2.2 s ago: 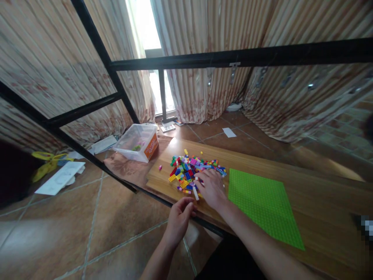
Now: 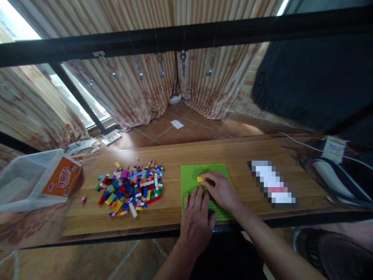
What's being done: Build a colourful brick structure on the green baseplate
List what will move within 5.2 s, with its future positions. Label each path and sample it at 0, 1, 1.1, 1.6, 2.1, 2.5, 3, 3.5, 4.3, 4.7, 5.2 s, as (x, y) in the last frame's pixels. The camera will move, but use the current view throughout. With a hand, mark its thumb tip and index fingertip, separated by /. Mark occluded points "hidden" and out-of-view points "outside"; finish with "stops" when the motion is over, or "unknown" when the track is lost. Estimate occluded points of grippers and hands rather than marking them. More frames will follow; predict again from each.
clump of red and blue bricks: hidden hidden hidden hidden hidden hidden hidden hidden (125, 192) (171, 212) (173, 231)
left hand: (213, 213)/(211, 194) (190, 190)/(194, 178) (190, 191)/(194, 179) (191, 192)/(195, 179) (188, 191)/(194, 179) (193, 192)/(200, 179) (192, 201)/(193, 179) (125, 200)/(112, 197) (121, 201)/(126, 195) (164, 222)/(164, 208) (179, 227)/(179, 222)
right hand: (203, 181)/(200, 179) (197, 177)/(195, 180) (197, 177)/(195, 180) (196, 178)/(196, 178) (199, 176)/(197, 173) (205, 178)/(200, 177) (205, 183)/(202, 179) (205, 227)/(201, 219) (186, 221)/(180, 215) (172, 215)/(169, 201) (180, 232)/(173, 226)

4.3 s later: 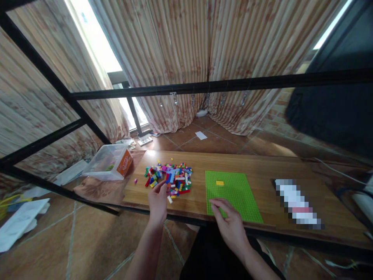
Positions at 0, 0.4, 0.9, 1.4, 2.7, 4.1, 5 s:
clump of red and blue bricks: (168, 178) (204, 196) (206, 207) (202, 211) (163, 180) (161, 183) hidden
left hand: (166, 183)/(167, 181) (198, 201)/(197, 194) (210, 206)/(208, 205) (198, 200)/(203, 205) (159, 173)/(164, 174) (160, 175)/(162, 178) (151, 170)/(163, 169)
right hand: (213, 207)/(208, 203) (207, 195)/(202, 189) (212, 205)/(206, 204) (212, 202)/(208, 209) (168, 179)/(165, 178) (163, 180)/(160, 179) (162, 188)/(157, 182)

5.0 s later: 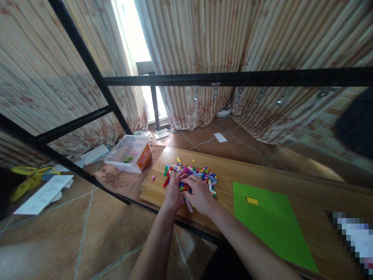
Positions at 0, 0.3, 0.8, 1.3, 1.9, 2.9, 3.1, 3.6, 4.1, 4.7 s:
left hand: (173, 170)/(186, 170) (186, 177)/(188, 176) (188, 184)/(186, 186) (184, 184)/(184, 182) (184, 177)/(185, 173) (173, 204)/(170, 198) (175, 202)/(174, 200) (176, 197)/(177, 196) (171, 191)/(171, 181) (177, 194)/(172, 181)
right hand: (183, 193)/(179, 184) (188, 190)/(182, 185) (187, 195)/(185, 183) (190, 186)/(187, 181) (194, 183)/(191, 184) (185, 223)/(180, 225) (191, 217)/(186, 218) (200, 217)/(195, 218) (213, 212)/(209, 212) (211, 218)/(207, 217)

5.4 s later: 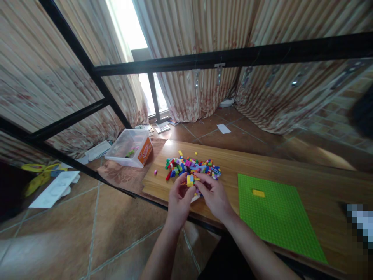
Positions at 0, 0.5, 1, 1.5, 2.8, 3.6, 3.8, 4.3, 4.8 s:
clump of yellow and light blue bricks: (191, 180) (190, 179) (193, 178) (200, 179) (233, 203) (210, 191) (188, 180) hidden hidden
left hand: (195, 186)/(191, 175) (196, 179)/(195, 186) (197, 178)/(196, 184) (212, 187)/(202, 192) (222, 190)/(225, 199) (197, 180)/(202, 185) (181, 174)/(186, 178) (186, 177)/(188, 168) (184, 177)/(185, 168)
right hand: (196, 182)/(192, 175) (196, 176)/(193, 181) (201, 174)/(196, 180) (208, 173)/(201, 183) (241, 190)/(230, 200) (221, 178)/(214, 186) (207, 164)/(204, 169) (190, 172)/(188, 174) (190, 173)/(186, 171)

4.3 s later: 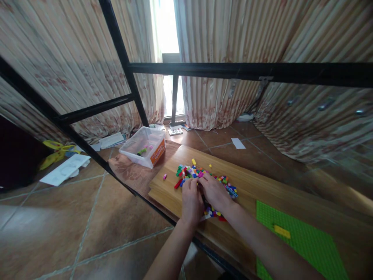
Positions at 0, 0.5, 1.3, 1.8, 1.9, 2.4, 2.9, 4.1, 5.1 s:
clump of red and green bricks: hidden hidden (181, 168) (180, 166) (180, 164) (207, 183) (253, 242) outside outside
left hand: (197, 189)/(201, 180) (195, 189)/(198, 179) (178, 173)/(179, 169) (175, 169)/(177, 165) (175, 167)/(176, 163) (202, 176)/(203, 171) (262, 245)/(239, 220) outside outside
right hand: (202, 184)/(199, 186) (203, 185)/(198, 182) (207, 185)/(204, 183) (209, 179)/(205, 179) (210, 177)/(205, 176) (217, 187)/(210, 184) (278, 270)/(260, 261) outside outside

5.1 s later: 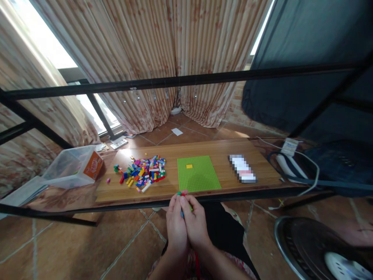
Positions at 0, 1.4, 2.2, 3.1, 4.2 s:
clump of red and green bricks: (182, 198) (153, 182) hidden hidden hidden
left hand: (183, 196)/(187, 194) (150, 179)/(155, 182) (137, 165)/(143, 169) unknown
right hand: (182, 198)/(178, 201) (155, 173)/(154, 181) (151, 159)/(151, 166) (159, 172)/(157, 170) (150, 165)/(152, 169)

